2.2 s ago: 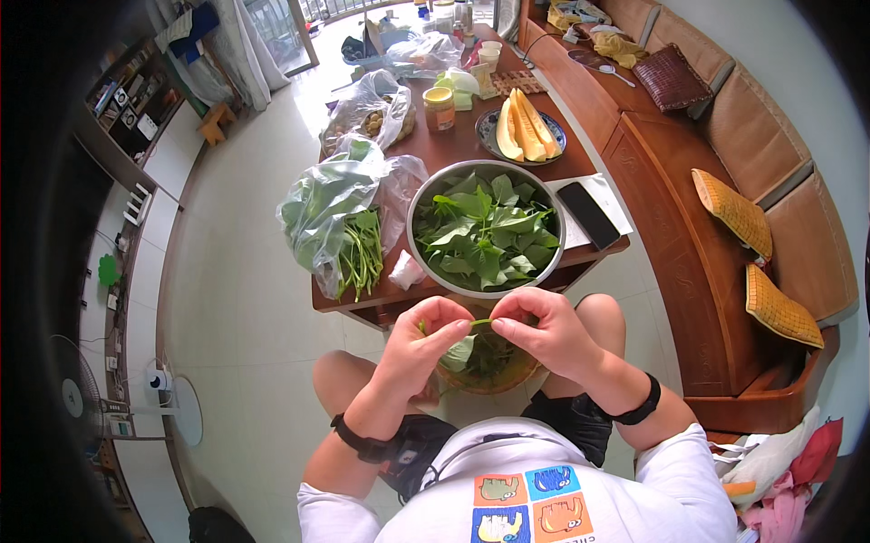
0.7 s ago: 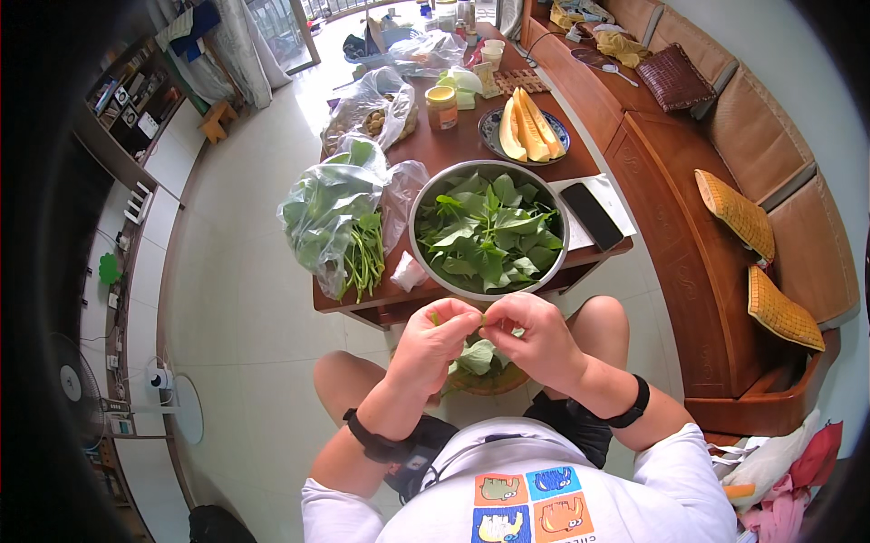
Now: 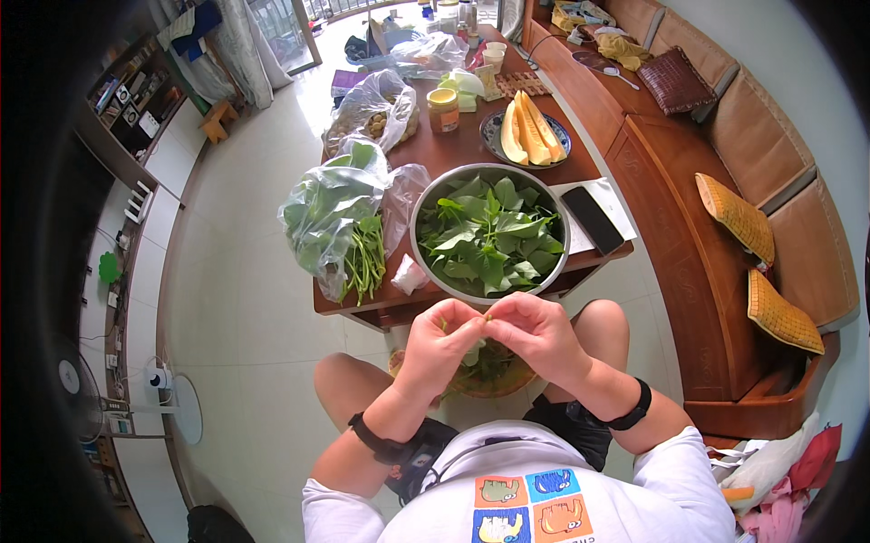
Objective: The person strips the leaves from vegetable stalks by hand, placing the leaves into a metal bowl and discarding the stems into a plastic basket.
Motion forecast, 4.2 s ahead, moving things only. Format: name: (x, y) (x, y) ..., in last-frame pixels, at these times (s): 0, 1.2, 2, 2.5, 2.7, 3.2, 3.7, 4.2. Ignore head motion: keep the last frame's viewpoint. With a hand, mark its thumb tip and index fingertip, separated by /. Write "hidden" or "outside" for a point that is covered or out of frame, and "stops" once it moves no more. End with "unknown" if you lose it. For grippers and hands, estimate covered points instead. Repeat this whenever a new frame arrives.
green leaf with thin stem: (478, 350) (492, 252) hidden hidden hidden hidden hidden hidden
green leaf with thin stem: hidden hidden (483, 357) (492, 360) (520, 347) (492, 326) (490, 324) (489, 337)
left hand: (484, 316)/(480, 318) (488, 353)/(490, 345) (443, 290)/(470, 270) (454, 299)/(470, 268) (438, 298)/(458, 277) (469, 318)/(471, 318) (469, 316)/(467, 319) (479, 312)/(475, 312)
right hand: (490, 322)/(488, 318) (499, 221)/(502, 220) (474, 341)/(476, 329) (481, 334)/(483, 325) (505, 320)/(500, 315) (513, 328)/(516, 320) (511, 324)/(514, 319) (492, 330)/(492, 322)

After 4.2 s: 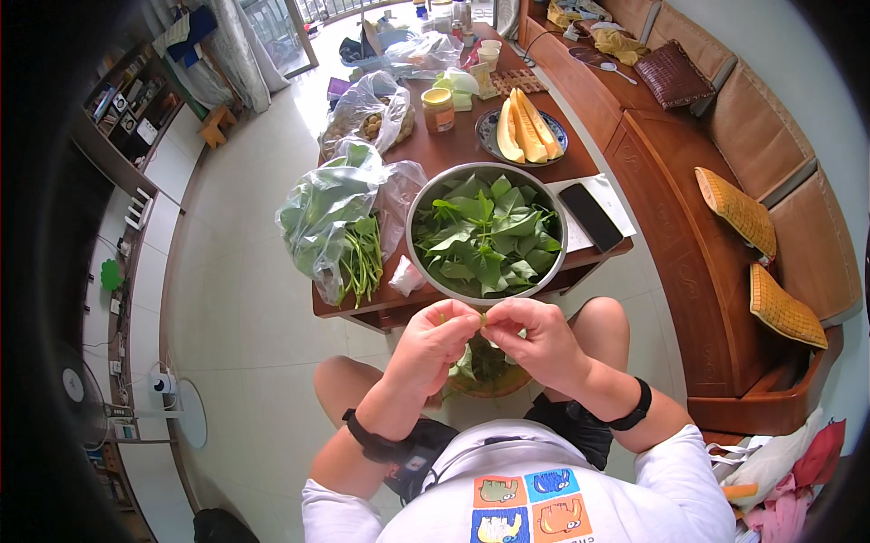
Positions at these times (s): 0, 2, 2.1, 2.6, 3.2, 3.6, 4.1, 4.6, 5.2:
green leaf with thin stem: (484, 339) (473, 242) (477, 244) hidden hidden hidden hidden hidden hidden
green leaf with thin stem: hidden hidden hidden (466, 345) (493, 331) (496, 322) (494, 311) (503, 311) (509, 323)
left hand: (474, 313)/(470, 314) (484, 345)/(489, 334) (485, 344)/(491, 334) (455, 290)/(474, 263) (479, 329)/(481, 321) (486, 321)/(483, 316) (482, 294)/(485, 292) (442, 234)/(444, 237) (497, 313)/(501, 311)
right hand: (488, 332)/(487, 324) (480, 245)/(481, 226) (484, 239)/(484, 217) (475, 363)/(473, 352) (509, 329)/(509, 325) (510, 325)/(510, 318) (502, 312)/(503, 307) (510, 313)/(512, 312) (521, 324)/(523, 322)

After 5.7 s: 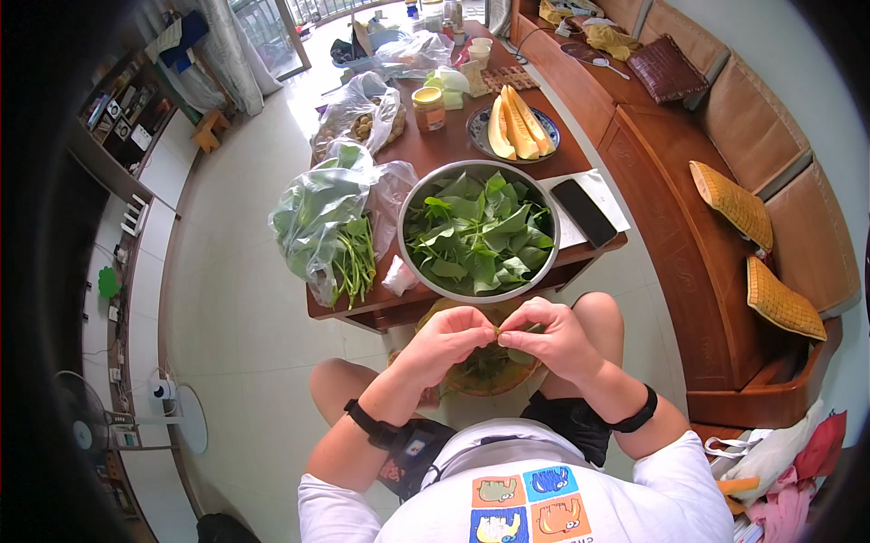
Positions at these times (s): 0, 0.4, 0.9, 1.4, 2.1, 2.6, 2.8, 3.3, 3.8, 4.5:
green leaf with thin stem: (508, 339) (535, 309) (484, 197) hidden hidden hidden hidden hidden hidden hidden
long leafy vegetable stalk: hidden hidden hidden hidden hidden hidden hidden (356, 259) (387, 253) (397, 252)
left hand: (492, 327)/(490, 332) (491, 342)/(487, 343) (476, 359)/(481, 342) (455, 354)/(459, 339) (348, 281)/(338, 284) (331, 303)/(329, 308) (330, 314)/(328, 317) (330, 309)/(329, 316) (345, 287)/(339, 292) (458, 334)/(459, 326)
right hand: (504, 335)/(503, 329) (530, 289)/(527, 283) (480, 197)/(483, 176) (468, 240)/(470, 204) (450, 295)/(446, 281) (393, 330)/(389, 315) (373, 304)/(369, 289) (361, 271)/(357, 268) (431, 329)/(437, 310) (471, 353)/(461, 341)

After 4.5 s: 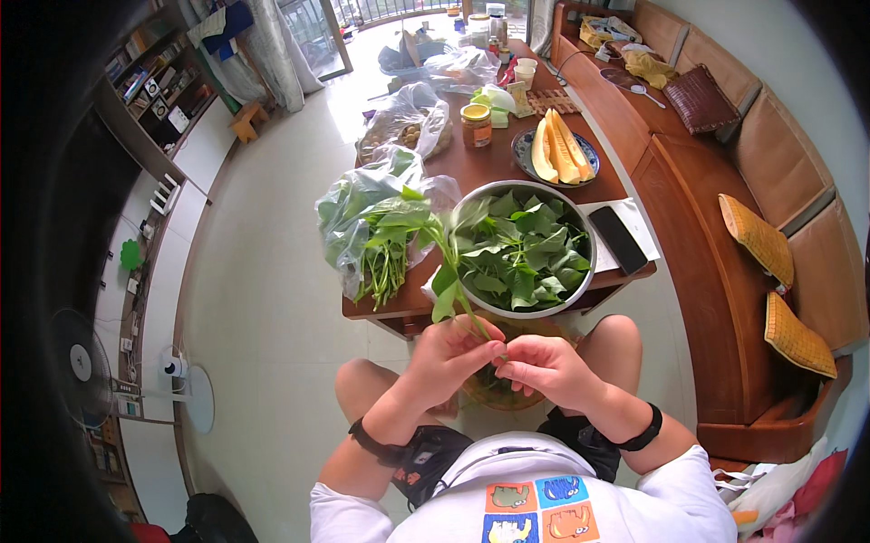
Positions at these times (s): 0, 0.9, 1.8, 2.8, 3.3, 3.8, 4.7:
long leafy vegetable stalk: (446, 261) (493, 235) (503, 214) (477, 253) (495, 249) (482, 257) (492, 257)
handful of green leaves: hidden hidden (501, 372) hidden hidden (432, 314) (514, 366)
left hand: (497, 344)/(499, 337) (506, 337)/(508, 330) (513, 314)/(516, 314) (497, 302)/(506, 296) (514, 326)/(507, 320) (513, 327)/(518, 316) (499, 306)/(503, 302)
right hand: (507, 363)/(498, 351) (525, 343)/(524, 349) (528, 327)/(528, 329) (529, 358)/(515, 358) (527, 349)/(520, 342) (535, 346)/(527, 340) (528, 346)/(528, 339)

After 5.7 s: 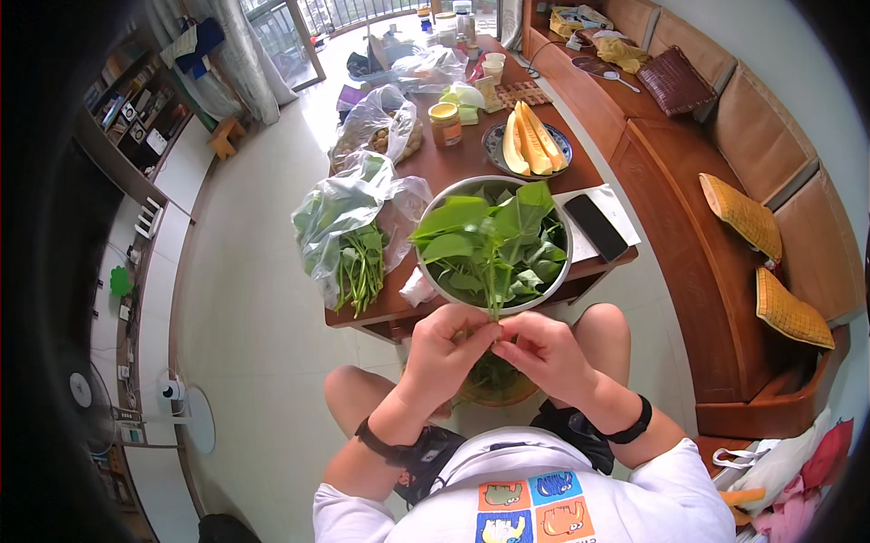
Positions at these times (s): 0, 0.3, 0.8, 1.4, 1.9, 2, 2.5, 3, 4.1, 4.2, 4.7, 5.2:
long leafy vegetable stalk: (491, 269) (493, 272) (491, 275) (505, 266) (503, 266) (503, 269) (502, 272) (494, 289) (492, 306) (492, 306) (489, 306) (494, 297)
handful of green leaves: (431, 331) (410, 320) (399, 316) (484, 381) (492, 370) (489, 366) (409, 341) (445, 393) (464, 385) (470, 384) (467, 361) (384, 343)
left hand: (490, 323)/(482, 323) (479, 321)/(477, 301) (485, 337)/(492, 325) (496, 328)/(498, 325) (490, 317)/(494, 311) (478, 312)/(482, 305) (337, 275)/(346, 273) (464, 329)/(462, 315) (480, 314)/(480, 311) (481, 313)/(483, 313) (429, 285)/(437, 285) (317, 287)/(329, 293)
right hand: (499, 344)/(505, 334) (503, 346)/(499, 340) (506, 344)/(505, 337) (509, 336)/(509, 333) (508, 337)/(509, 330) (509, 339)/(509, 331) (517, 335)/(516, 327) (518, 330)/(505, 322) (512, 334)/(502, 338) (509, 336)/(499, 340) (510, 336)/(500, 342) (514, 343)/(517, 338)

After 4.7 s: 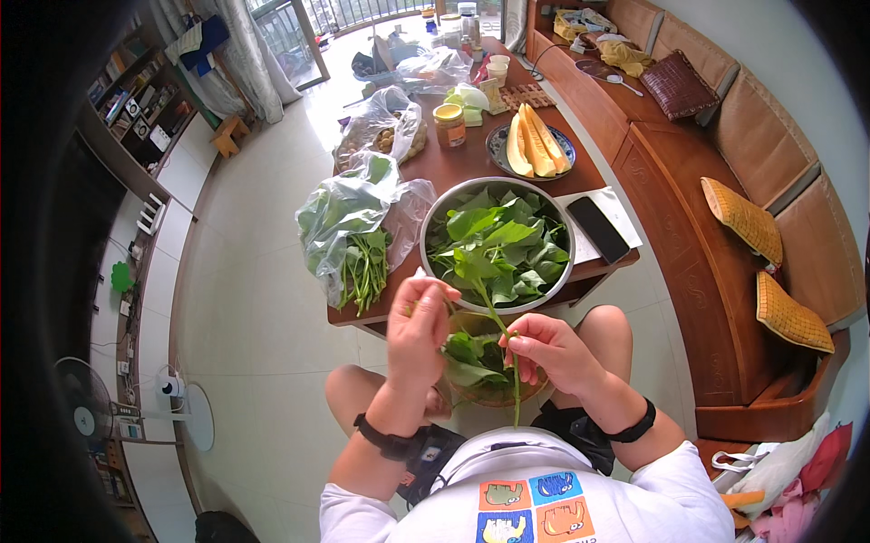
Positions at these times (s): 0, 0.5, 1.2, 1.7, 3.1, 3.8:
handful of green leaves: (469, 360) (387, 340) (445, 386) (466, 369) (449, 350) (465, 337)
left hand: (433, 283)/(440, 284) (322, 284)/(334, 289) (470, 309)/(473, 294) (478, 317)/(479, 309) (459, 303)/(462, 295) (472, 292)/(486, 276)
right hand: (512, 335)/(502, 341) (516, 342)/(519, 337) (515, 358)/(521, 348) (514, 357)/(521, 345) (541, 329)/(547, 328) (551, 324)/(555, 325)

